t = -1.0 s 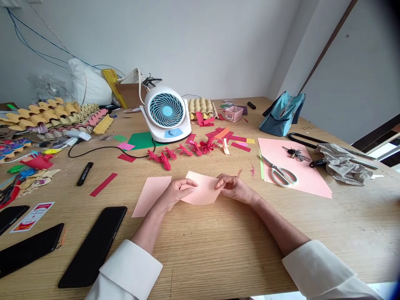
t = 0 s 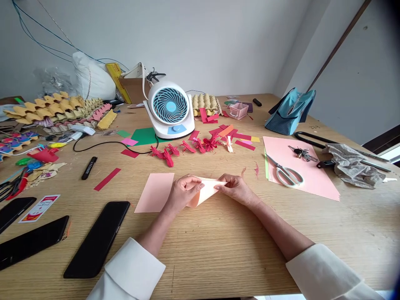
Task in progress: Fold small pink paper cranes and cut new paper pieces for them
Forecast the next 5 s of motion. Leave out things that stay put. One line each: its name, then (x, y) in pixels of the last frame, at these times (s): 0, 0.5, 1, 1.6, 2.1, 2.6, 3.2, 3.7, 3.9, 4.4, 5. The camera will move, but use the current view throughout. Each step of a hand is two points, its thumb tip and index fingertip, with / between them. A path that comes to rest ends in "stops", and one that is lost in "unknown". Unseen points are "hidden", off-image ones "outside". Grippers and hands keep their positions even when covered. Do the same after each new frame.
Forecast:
left hand: (203, 183)/(202, 184) (203, 184)/(201, 186) (201, 183)/(197, 187) (201, 183)/(198, 187) (201, 183)/(198, 186) (200, 184)/(198, 186) (200, 184)/(198, 186) (200, 183)/(198, 187) (200, 183)/(197, 186) (199, 181)/(196, 184) (198, 181)/(196, 176)
right hand: (215, 188)/(219, 189) (215, 187)/(219, 188) (216, 184)/(221, 180) (219, 178)/(218, 178) (222, 176)/(223, 177) (224, 175)/(221, 175) (224, 174)/(221, 173) (225, 173)/(221, 173) (225, 173)/(220, 173) (224, 174)/(222, 175) (223, 175)/(223, 179)

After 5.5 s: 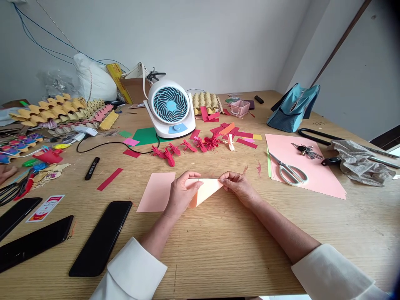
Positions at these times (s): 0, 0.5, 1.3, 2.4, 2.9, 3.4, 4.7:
small pink paper sheet: (205, 189) (205, 191) (207, 198) (206, 201) (207, 201) (208, 197) (208, 194)
left hand: (201, 181)/(200, 178) (202, 183)/(200, 174) (206, 188)/(204, 175) (206, 191)/(206, 181) (204, 192)/(209, 191) (211, 210)/(219, 198) (214, 217)/(217, 197)
right hand: (219, 180)/(221, 183) (217, 182)/(220, 185) (216, 189)/(219, 192) (218, 192)/(213, 193) (216, 195)/(214, 200) (218, 196)/(214, 198) (224, 216)/(215, 200)

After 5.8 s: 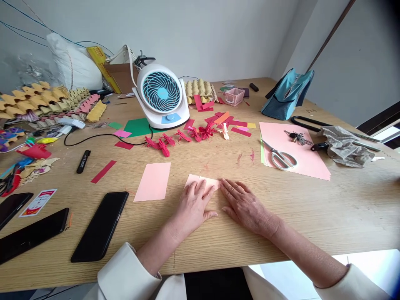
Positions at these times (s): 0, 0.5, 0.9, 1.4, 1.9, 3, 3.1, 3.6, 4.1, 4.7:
small pink paper sheet: (202, 183) (202, 183) (202, 183) (201, 187) (201, 188) (202, 187) (203, 186) (192, 147) (188, 150) (191, 159)
left hand: (215, 213)/(215, 187) (214, 212)/(213, 187) (214, 213)/(211, 187) (202, 225)/(196, 195) (199, 228)/(196, 196) (198, 195)/(195, 177) (198, 192)/(195, 174) (199, 166)/(195, 167) (199, 166)/(197, 170) (178, 159)/(176, 162)
right hand: (223, 206)/(220, 185) (217, 207)/(213, 185) (217, 207)/(214, 186) (213, 212)/(209, 191) (220, 200)/(225, 178) (221, 185)/(223, 183) (220, 182)/(221, 179) (213, 164)/(217, 163) (193, 171)/(201, 173) (197, 183)/(203, 186)

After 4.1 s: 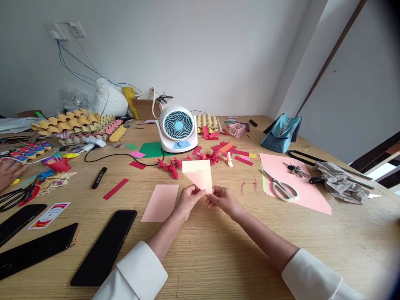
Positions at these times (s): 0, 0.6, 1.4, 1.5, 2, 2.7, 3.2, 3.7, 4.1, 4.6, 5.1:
small pink paper sheet: (199, 174) (201, 183) (204, 188) (204, 188) (203, 190) (206, 187) (195, 185) (198, 188) (197, 188) (191, 181) (194, 182)
white-handled scissors: (280, 187) (280, 187) (280, 187) (280, 187) (280, 187) (280, 187) (280, 187) (277, 183) (264, 175) (228, 203) (224, 208)
left hand: (208, 190)/(205, 193) (190, 181)/(187, 184) (196, 184)/(192, 192) (197, 184)/(193, 193) (190, 183)/(188, 190) (201, 187)/(198, 187) (192, 183)/(190, 179) (196, 186)/(194, 180) (195, 187)/(195, 181) (190, 184)/(187, 174) (195, 187)/(191, 175)
right hand: (203, 194)/(209, 197) (205, 207)/(210, 210) (207, 214)/(213, 216) (204, 213)/(210, 215) (203, 216)/(208, 222) (203, 217)/(210, 221) (221, 194)/(219, 196) (277, 186)/(285, 187) (264, 180)/(267, 180) (222, 207)/(227, 212) (218, 211)/(225, 218)

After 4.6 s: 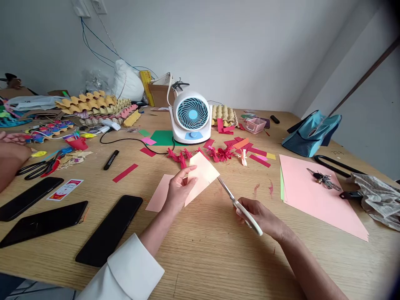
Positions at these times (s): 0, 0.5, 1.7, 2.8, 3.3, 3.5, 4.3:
small pink paper sheet: (200, 176) (203, 177) (208, 181) stops
white-handled scissors: (240, 208) (235, 212) stops
left hand: (199, 179)/(196, 167) (204, 183)/(201, 169) (207, 186)/(204, 171) (205, 187)/(203, 171) (205, 186)/(202, 171) (205, 186)/(202, 171) (208, 189)/(204, 172)
right hand: (233, 210)/(237, 215) (228, 215)/(234, 222) (227, 214)/(233, 222) stops

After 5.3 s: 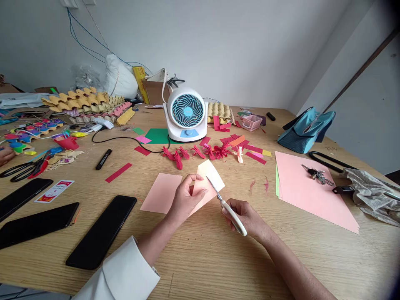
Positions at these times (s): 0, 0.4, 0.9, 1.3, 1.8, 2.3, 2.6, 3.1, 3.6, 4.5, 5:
small pink paper sheet: (206, 186) (208, 190) (208, 190) (208, 196) (208, 198) (209, 202) (209, 202) (208, 203) (206, 205) (208, 204) (210, 202)
white-handled scissors: (226, 207) (227, 207) (227, 206) (227, 206) (227, 206) (228, 208) (228, 207) (229, 206) (229, 205) (229, 203) (233, 197)
left hand: (206, 190)/(203, 179) (208, 193)/(207, 185) (207, 193)/(207, 185) (210, 196)/(209, 186) (211, 197)/(210, 187) (213, 198)/(212, 188) (213, 198)/(212, 188) (212, 193)/(210, 188) (211, 192)/(211, 192) stops
right hand: (220, 208)/(227, 217) (219, 208)/(227, 216) (219, 209)/(228, 217) (218, 208)/(227, 216) (218, 208)/(227, 215) (218, 207)/(227, 215) (218, 207)/(227, 215) (221, 207)/(227, 214) (222, 207)/(226, 213) (222, 203)/(229, 212) (226, 199)/(229, 205)

